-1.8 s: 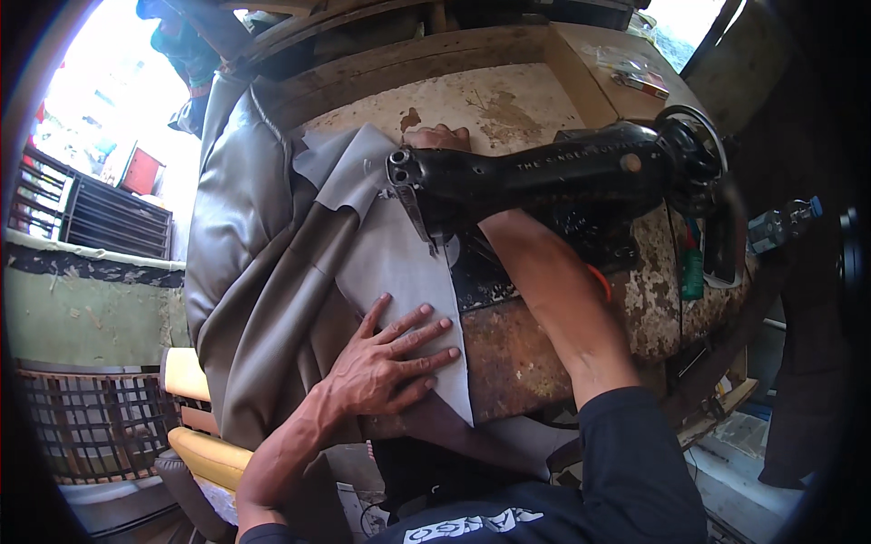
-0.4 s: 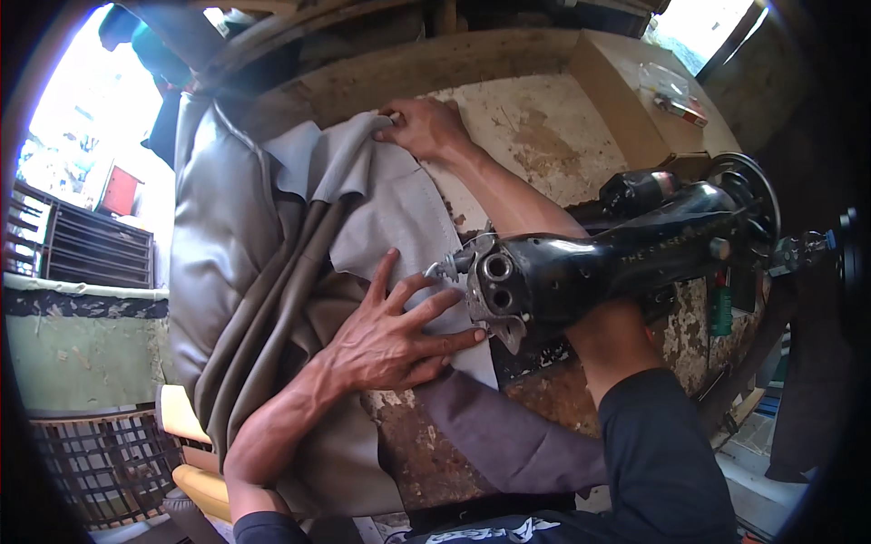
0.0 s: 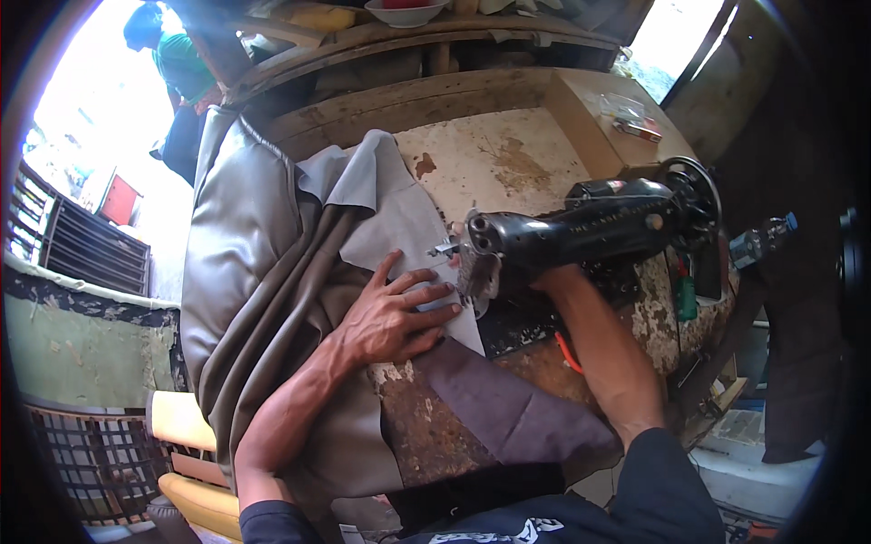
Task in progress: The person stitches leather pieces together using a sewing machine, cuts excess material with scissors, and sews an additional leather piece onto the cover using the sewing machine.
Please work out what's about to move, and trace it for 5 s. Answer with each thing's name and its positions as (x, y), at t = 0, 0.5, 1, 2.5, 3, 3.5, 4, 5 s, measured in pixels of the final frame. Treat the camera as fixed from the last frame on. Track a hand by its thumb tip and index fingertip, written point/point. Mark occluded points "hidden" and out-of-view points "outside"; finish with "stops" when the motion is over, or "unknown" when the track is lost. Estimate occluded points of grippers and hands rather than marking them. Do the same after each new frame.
grey-brown leather cover: (279, 286) (275, 300) (266, 307) (240, 419) (244, 431) (245, 416) (235, 433) (218, 450)
dark brown leather strip with pale backing: (510, 415) (510, 415) (510, 415) (486, 487) (481, 485) (487, 471) (475, 510) outside
orange-handled scissors: (568, 351) (568, 351) (568, 351) (481, 436) (485, 409) (511, 377) (472, 395) (387, 482)
left hand: (419, 336)/(444, 316) (425, 348)/(450, 327) (421, 341)/(446, 319) (433, 496)/(429, 494) (443, 499)/(435, 492) (419, 466)/(408, 446) (402, 488)/(404, 465) (337, 526)/(342, 508)
right hand: (461, 249)/(448, 236) (452, 247)/(442, 229) (468, 252)/(452, 225) (481, 417)/(464, 418) (479, 420)/(468, 389) (514, 393)/(494, 347) (475, 413)/(466, 378) (397, 497)/(395, 477)

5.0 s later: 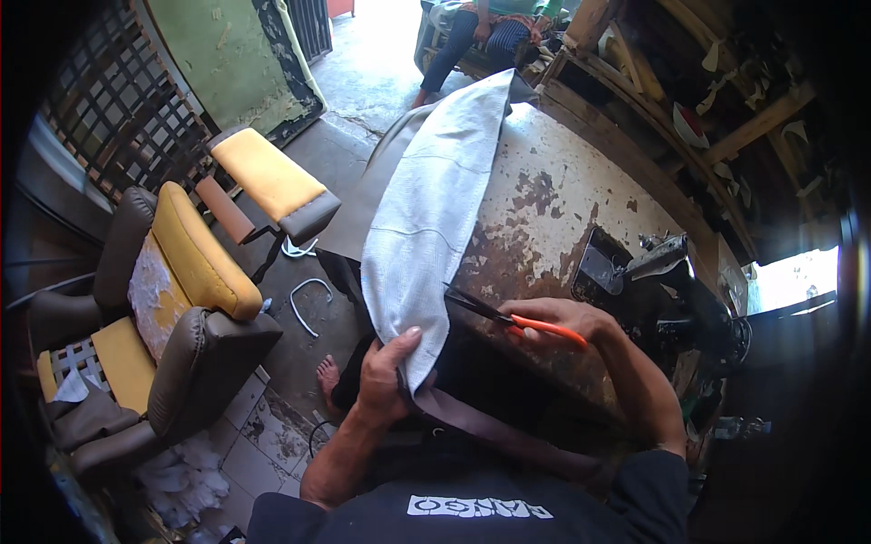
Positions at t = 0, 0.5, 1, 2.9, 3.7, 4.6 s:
grey-brown leather cover: (408, 184) (410, 189) (414, 188) (353, 201) (363, 194) (497, 204)
dark brown leather strip with pale backing: (456, 412) (444, 417) (447, 422) (421, 368) (430, 361) (614, 261)
orange-handled scissors: (524, 322) (488, 318) (473, 317) (398, 286) (563, 327) (657, 367)
left hand: (414, 329)/(427, 322) (394, 333)/(403, 324) (402, 342)/(407, 332) (395, 307)/(396, 289) (397, 282)/(389, 254) outside
right hand: (515, 340)/(499, 335) (474, 340)/(471, 334) (461, 338)/(473, 339) (392, 306)/(402, 309) (563, 335)/(575, 302) (576, 303)/(582, 253)

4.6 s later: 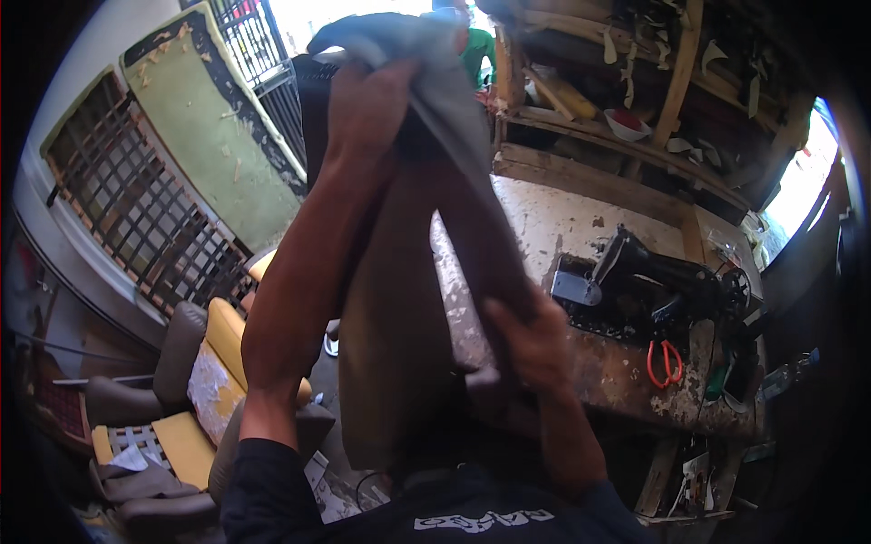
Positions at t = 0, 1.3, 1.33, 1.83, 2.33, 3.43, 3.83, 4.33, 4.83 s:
grey-brown leather cover: (395, 258) (385, 304) (384, 295) (396, 326) (387, 332) (326, 302) (468, 285) (494, 333) (441, 282)
dark brown leather strip with pale backing: (490, 265) (516, 352) (509, 365) (463, 406) (476, 388) (562, 388) (588, 387) (570, 440) (563, 258)
left hand: (416, 58)/(420, 56) (421, 239)/(430, 246) (426, 239)/(435, 247) (450, 270)/(452, 267) (417, 316)/(432, 310) unknown
right hand: (484, 307)/(489, 272) (451, 423)/(466, 397) (437, 432)/(449, 407) (437, 399)/(434, 382) (428, 394)/(431, 373) (454, 440)/(401, 401) (541, 406)/(548, 375) (532, 444)/(538, 440) (508, 325)/(549, 298)

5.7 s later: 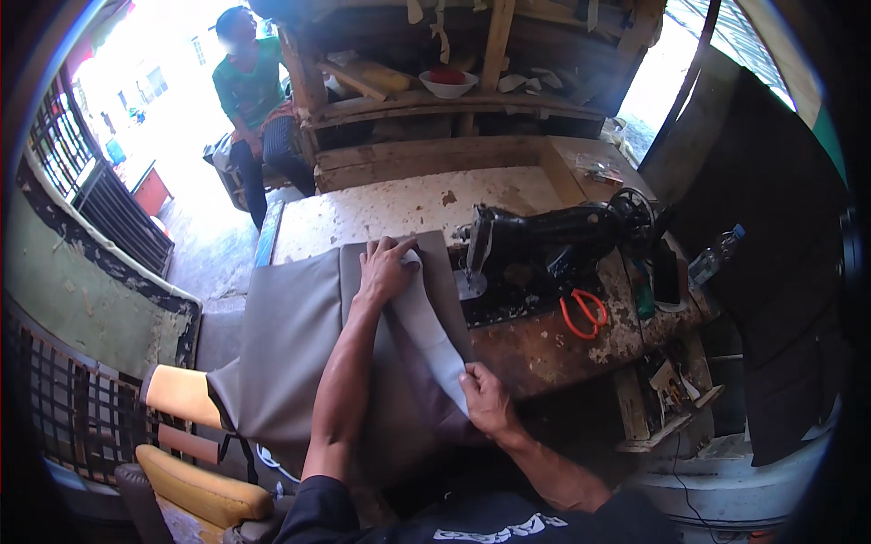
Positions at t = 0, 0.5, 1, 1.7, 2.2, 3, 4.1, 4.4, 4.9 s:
grey-brown leather cover: (313, 333) (308, 343) (309, 332) (312, 328) (309, 331) (343, 372) (330, 374) stops
dark brown leather strip with pale backing: (429, 333) (424, 328) (424, 323) (432, 329) (428, 329) (473, 395) (468, 397) (466, 394) (469, 389)
left hand: (412, 266)/(411, 235) (425, 250)/(422, 238) (420, 241)/(429, 233) (429, 243)/(428, 238) (426, 249)/(432, 233) (482, 327)/(474, 292) (474, 328)/(469, 289) stops
right hand: (460, 373)/(460, 370) (456, 372)/(460, 354) (450, 361)/(447, 337) (453, 366)/(458, 338) (436, 334)/(453, 335) (509, 405)/(514, 413) (476, 303)/(482, 308) (539, 240)/(546, 237) (654, 207)/(653, 216)

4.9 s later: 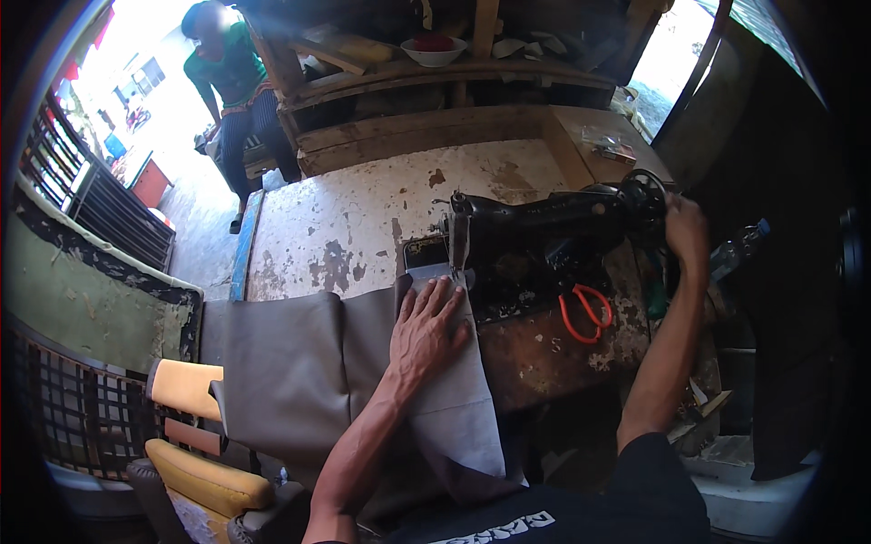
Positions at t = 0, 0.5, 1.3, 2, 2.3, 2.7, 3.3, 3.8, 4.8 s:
grey-brown leather cover: (316, 370) (320, 368) (321, 361) (316, 348) (304, 358) (336, 373) (339, 361) (330, 367) (318, 351)
dark brown leather strip with pale backing: (456, 392) (457, 393) (450, 386) (452, 369) (439, 358) (444, 392) (438, 379) (447, 409) (443, 401)
left hand: (462, 326)/(459, 286) (466, 320)/(463, 284) (457, 313)/(463, 286) (461, 292)/(469, 280) (420, 275)/(420, 277) (300, 463)/(296, 451) (407, 473)/(407, 462) (463, 365)/(469, 332) (468, 368)/(468, 332)
right hand: (671, 193)/(668, 202) (474, 232)/(473, 216) (457, 235)/(454, 207) (483, 258)/(485, 256) (492, 392)/(496, 384) (441, 538)/(422, 498) (449, 444)/(473, 424) (463, 456)/(463, 460) (447, 243)/(452, 236)

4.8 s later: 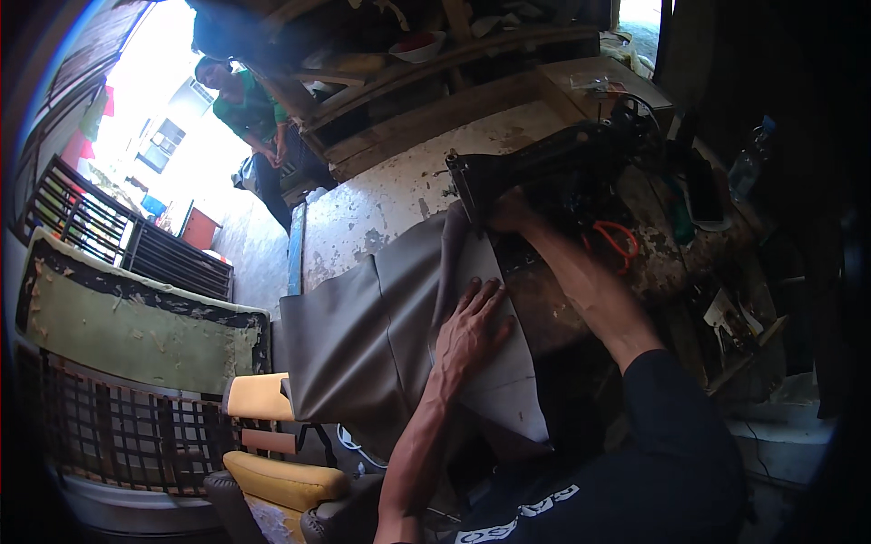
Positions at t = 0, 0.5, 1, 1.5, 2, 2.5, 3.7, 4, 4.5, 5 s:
grey-brown leather cover: (374, 333) (377, 327) (370, 323) (374, 312) (387, 311) (381, 321) (348, 276) (354, 280) stops
dark brown leather strip with pale backing: (493, 360) (494, 360) (494, 344) (492, 324) (490, 301) (489, 293) (479, 317) (487, 324) (493, 327) (495, 328)
left hand: (507, 320)/(501, 286) (501, 312)/(495, 275) (496, 289)/(491, 257) (492, 270)/(490, 245) (362, 336)/(347, 316) (284, 396)/(294, 396) (432, 266)/(438, 247) (483, 294)/(491, 269) (488, 302)/(498, 275) (489, 310)/(499, 285)
right hand: (475, 213)/(480, 206) (480, 215)/(480, 210) (450, 199)/(445, 189) (445, 190)/(442, 178) (469, 192)/(469, 182) (530, 404)/(541, 377) (475, 421)/(459, 396) (527, 384)/(545, 367) (538, 388)/(547, 386) (547, 369)/(558, 371)

